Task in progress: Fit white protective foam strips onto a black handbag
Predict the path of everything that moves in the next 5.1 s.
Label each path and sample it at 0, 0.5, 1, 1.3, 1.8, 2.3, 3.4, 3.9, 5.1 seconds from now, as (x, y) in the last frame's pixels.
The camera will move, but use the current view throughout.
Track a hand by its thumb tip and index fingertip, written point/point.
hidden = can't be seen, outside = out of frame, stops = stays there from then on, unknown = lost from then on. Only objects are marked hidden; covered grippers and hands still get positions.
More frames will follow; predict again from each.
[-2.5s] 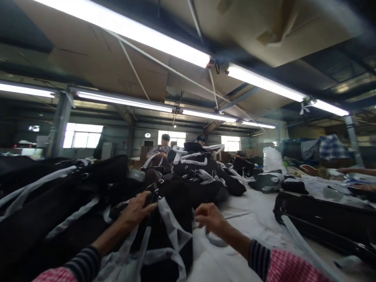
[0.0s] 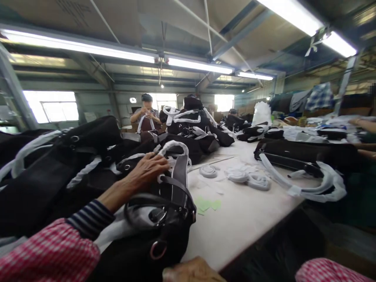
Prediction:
black handbag with foam-wrapped handles and beige lining: (150, 231) (168, 220) (167, 222) (169, 219) (158, 225) (160, 225) (153, 230) (152, 229) (156, 228)
left hand: (163, 175)/(172, 175) (165, 177)/(175, 178) (193, 183)/(205, 174) (188, 201)/(184, 204) (168, 226)/(163, 239) (169, 206)/(182, 199) (159, 203)/(166, 203) (157, 199)/(162, 201) (164, 201)/(167, 207)

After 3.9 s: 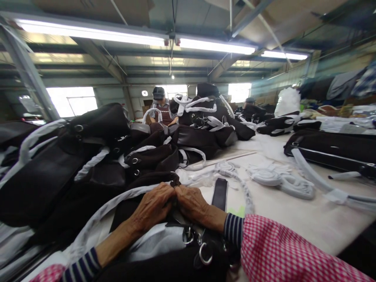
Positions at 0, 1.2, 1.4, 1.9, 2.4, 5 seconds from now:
black handbag with foam-wrapped handles and beige lining: (162, 233) (166, 235) (162, 233) (164, 229) (163, 229) (170, 218)
sheet of green stickers: (236, 211) (235, 219) (231, 214) (241, 210) (235, 212) (248, 220)
left hand: (168, 199)/(173, 201) (176, 202)/(178, 208) (176, 202)/(177, 208) (178, 205)/(179, 209) (178, 203)/(179, 208) (176, 207)/(181, 212)
right hand: (180, 200)/(176, 196) (239, 219)/(239, 222) (237, 215)/(236, 219) (230, 196)/(236, 199) (225, 198)/(226, 206) (202, 190)/(200, 186)

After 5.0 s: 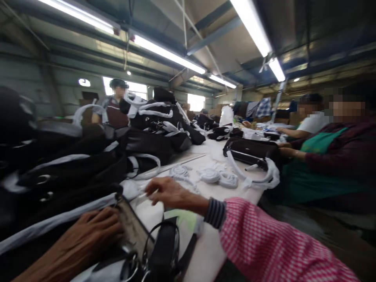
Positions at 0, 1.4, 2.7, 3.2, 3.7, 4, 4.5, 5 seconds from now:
black handbag with foam-wrapped handles and beige lining: (103, 251) (93, 264) (94, 269) (89, 270) (94, 271) (92, 272) (91, 273) (88, 274)
left hand: (114, 232)/(121, 237) (124, 229)/(125, 231) (119, 226)/(123, 231) (123, 228)/(120, 230) (124, 227)/(114, 236) (120, 228)/(110, 238) stops
right hand: (148, 202)/(145, 198) (174, 188)/(173, 184) (163, 216)/(160, 217) (160, 229)/(157, 231) (160, 217)/(158, 219) (161, 238)/(155, 229) (164, 230)/(163, 239) (149, 217)/(150, 219)

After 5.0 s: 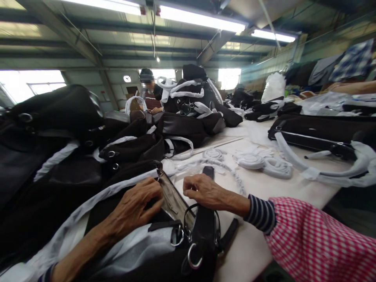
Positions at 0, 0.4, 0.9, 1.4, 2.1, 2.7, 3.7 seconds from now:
black handbag with foam-wrapped handles and beige lining: (147, 226) (150, 227) (151, 220) (149, 218) (149, 225) (156, 230) (157, 228)
left hand: (164, 199)/(159, 205) (171, 210)/(170, 208) (174, 204)/(175, 213) (167, 200)/(169, 203) (160, 180)/(160, 184) (169, 178)/(165, 185) (167, 178)/(163, 184)
right hand: (188, 193)/(189, 195) (182, 200)/(182, 201) (184, 198)/(185, 198) (183, 196)/(184, 197) (184, 198)/(184, 200) (190, 194)/(191, 196) (182, 198)/(188, 198)

